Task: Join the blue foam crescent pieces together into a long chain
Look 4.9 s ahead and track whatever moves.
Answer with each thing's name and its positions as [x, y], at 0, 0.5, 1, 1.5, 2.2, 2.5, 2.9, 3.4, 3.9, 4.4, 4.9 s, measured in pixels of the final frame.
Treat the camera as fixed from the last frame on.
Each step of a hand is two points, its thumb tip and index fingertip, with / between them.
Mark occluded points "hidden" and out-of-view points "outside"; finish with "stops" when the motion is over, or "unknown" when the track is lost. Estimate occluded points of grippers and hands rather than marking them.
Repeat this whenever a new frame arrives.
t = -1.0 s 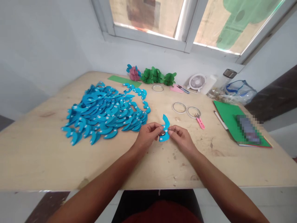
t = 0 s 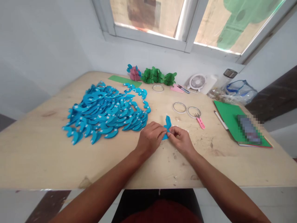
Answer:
joined blue foam crescent pieces: [167, 128] [168, 128] [167, 127] [172, 124] [172, 124] [171, 125] [170, 125] [169, 125] [166, 126] [169, 126] [169, 126]
left hand: [166, 132]/[168, 133] [165, 131]/[167, 134] [163, 129]/[164, 131] [160, 129]/[164, 129] [165, 132]/[169, 130] [166, 133]/[170, 131] [164, 132]/[168, 133] [165, 134]/[169, 132] [168, 132]/[165, 132] [167, 131]/[167, 132] [165, 132]/[168, 133]
right hand: [168, 134]/[169, 136] [168, 135]/[169, 137] [168, 132]/[170, 135] [173, 127]/[173, 130] [173, 127]/[174, 130] [172, 128]/[171, 131] [170, 129]/[171, 132] [169, 129]/[170, 132] [168, 135]/[166, 133] [170, 131]/[170, 133] [170, 132]/[170, 134]

